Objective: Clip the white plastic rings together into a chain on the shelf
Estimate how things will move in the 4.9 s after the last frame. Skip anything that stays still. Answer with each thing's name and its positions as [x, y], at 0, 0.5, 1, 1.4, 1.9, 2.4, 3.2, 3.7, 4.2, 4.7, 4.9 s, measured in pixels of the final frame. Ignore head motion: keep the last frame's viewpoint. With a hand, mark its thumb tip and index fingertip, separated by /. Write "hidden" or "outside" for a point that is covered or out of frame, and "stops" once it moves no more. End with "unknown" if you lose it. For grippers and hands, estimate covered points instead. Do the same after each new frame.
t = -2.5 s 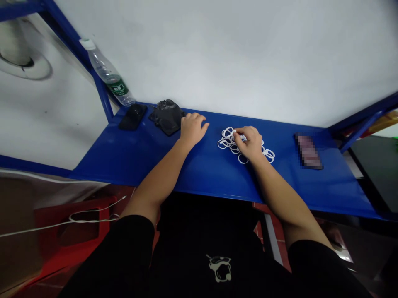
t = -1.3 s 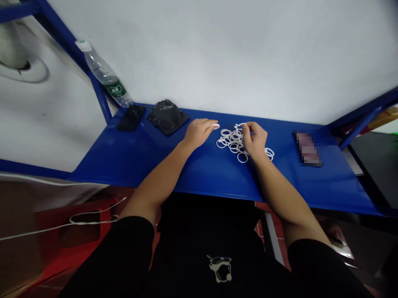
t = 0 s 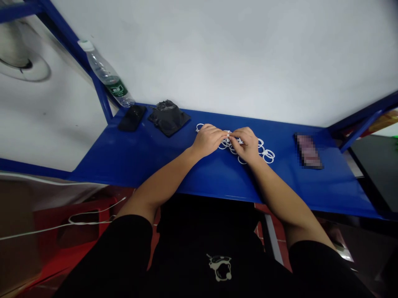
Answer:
pile of white plastic rings: [234, 146] [234, 146] [234, 146] [234, 146] [234, 146] [234, 146] [237, 144] [236, 143] [221, 133] [215, 128] [217, 129]
white plastic ring: [227, 133] [228, 133] [201, 128] [213, 128] [228, 130] [227, 133] hidden hidden hidden hidden hidden
left hand: [227, 135]/[227, 136] [225, 135]/[227, 131] [207, 130]/[203, 129] [213, 129]/[215, 128] [225, 134]/[224, 126] [227, 136]/[226, 133] [228, 158]/[229, 130] [229, 159]/[229, 127] [221, 135]/[218, 124] [212, 126]/[210, 121] [213, 124]/[209, 122]
right hand: [229, 137]/[226, 136] [233, 134]/[233, 137] [235, 132]/[236, 135] [228, 137]/[226, 135] [228, 137]/[224, 134] [228, 137]/[224, 136] [235, 135]/[237, 123] [241, 160]/[248, 132] [218, 143]/[222, 123] [216, 135]/[218, 118] [228, 134]/[228, 124]

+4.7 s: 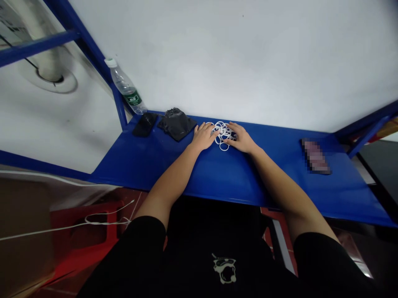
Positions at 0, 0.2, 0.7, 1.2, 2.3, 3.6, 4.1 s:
left hand: [219, 132]/[217, 127] [220, 130]/[216, 127] [231, 145]/[233, 139] [231, 141]/[232, 136] [232, 146]/[230, 149] [229, 151]/[230, 144] [232, 150]/[230, 142]
right hand: [223, 140]/[224, 125] [234, 139]/[234, 129] [237, 141]/[234, 135] [236, 142]/[230, 137] [236, 149]/[235, 148] [238, 143]/[236, 138] [236, 143]/[233, 142]

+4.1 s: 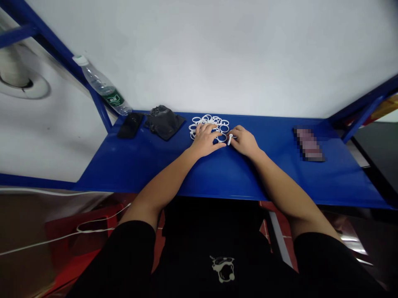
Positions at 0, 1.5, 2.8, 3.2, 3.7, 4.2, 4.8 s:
white plastic ring: hidden hidden [225, 137] [227, 139] [228, 142] [231, 134] [240, 133]
left hand: [224, 145]/[222, 137] [222, 138]/[222, 141] [221, 141]/[223, 143] [221, 141]/[224, 144] [223, 144]/[228, 145] [225, 145]/[229, 141] [217, 136]/[219, 137]
right hand: [228, 137]/[226, 136] [231, 139]/[227, 141] [235, 131]/[234, 129] [229, 136]/[228, 134] [233, 139]/[232, 141] [237, 136]/[233, 137] [239, 132]/[233, 129]

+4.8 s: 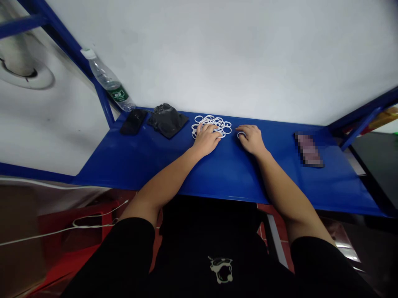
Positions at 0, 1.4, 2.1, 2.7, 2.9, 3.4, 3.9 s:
white plastic ring: hidden [228, 142] [244, 138] hidden hidden hidden hidden
white plastic ring: hidden hidden [227, 130] [229, 135] [226, 138] stops
left hand: [219, 138]/[221, 138] [227, 148]/[231, 140] [225, 147]/[227, 138] [223, 144]/[223, 135] [221, 141]/[221, 135] [223, 135]/[225, 135] [220, 137]/[222, 137]
right hand: [240, 134]/[234, 132] [233, 138]/[229, 138] [244, 135]/[239, 133] [230, 140]/[225, 140] [227, 143]/[223, 142] [228, 139]/[225, 132] [228, 139]/[222, 134]

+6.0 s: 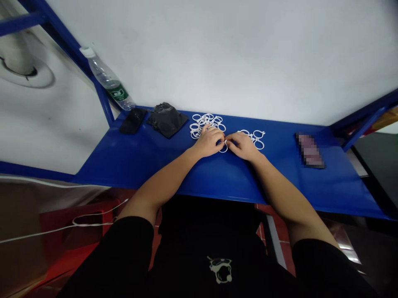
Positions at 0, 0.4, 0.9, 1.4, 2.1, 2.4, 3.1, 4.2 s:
white plastic ring: [223, 147] [224, 146] [228, 143] [235, 142] hidden hidden hidden hidden
white plastic ring: hidden hidden hidden hidden [223, 143] [226, 143] [226, 143] [237, 138]
white plastic ring: hidden hidden hidden hidden hidden hidden [221, 129] [223, 138]
left hand: [222, 142]/[222, 144] [221, 142]/[222, 143] [225, 142]/[223, 145] [220, 142]/[222, 139] [221, 138]/[222, 140] [223, 139]/[222, 142] [224, 144]/[225, 133] [223, 141]/[222, 144]
right hand: [226, 142]/[223, 142] [226, 143]/[225, 144] [229, 145]/[226, 145] [237, 138]/[230, 136] [227, 141]/[223, 138] [228, 141]/[225, 142] [229, 143]/[223, 142] [239, 137]/[231, 133]

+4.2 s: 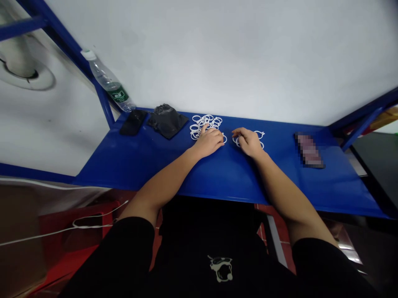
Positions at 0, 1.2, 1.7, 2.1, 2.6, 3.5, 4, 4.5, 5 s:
white plastic ring: [223, 139] [233, 136] [234, 136] hidden hidden hidden hidden hidden hidden
white plastic ring: hidden hidden hidden [217, 130] [219, 129] [221, 135] [225, 137] [229, 139] [235, 133]
left hand: [223, 142]/[222, 145] [215, 136]/[215, 131] [215, 136]/[215, 137] [215, 134]/[215, 136] [216, 131]/[217, 130] [217, 131]/[221, 129] [219, 139]/[227, 139] [216, 138]/[218, 135] [216, 137]/[219, 138]
right hand: [239, 137]/[230, 134] [234, 134]/[230, 130] [235, 136]/[230, 135] [235, 135]/[230, 134] [238, 136]/[231, 136] [230, 142]/[226, 138] [221, 149]/[214, 148] [232, 135]/[229, 131] [237, 132]/[233, 129]

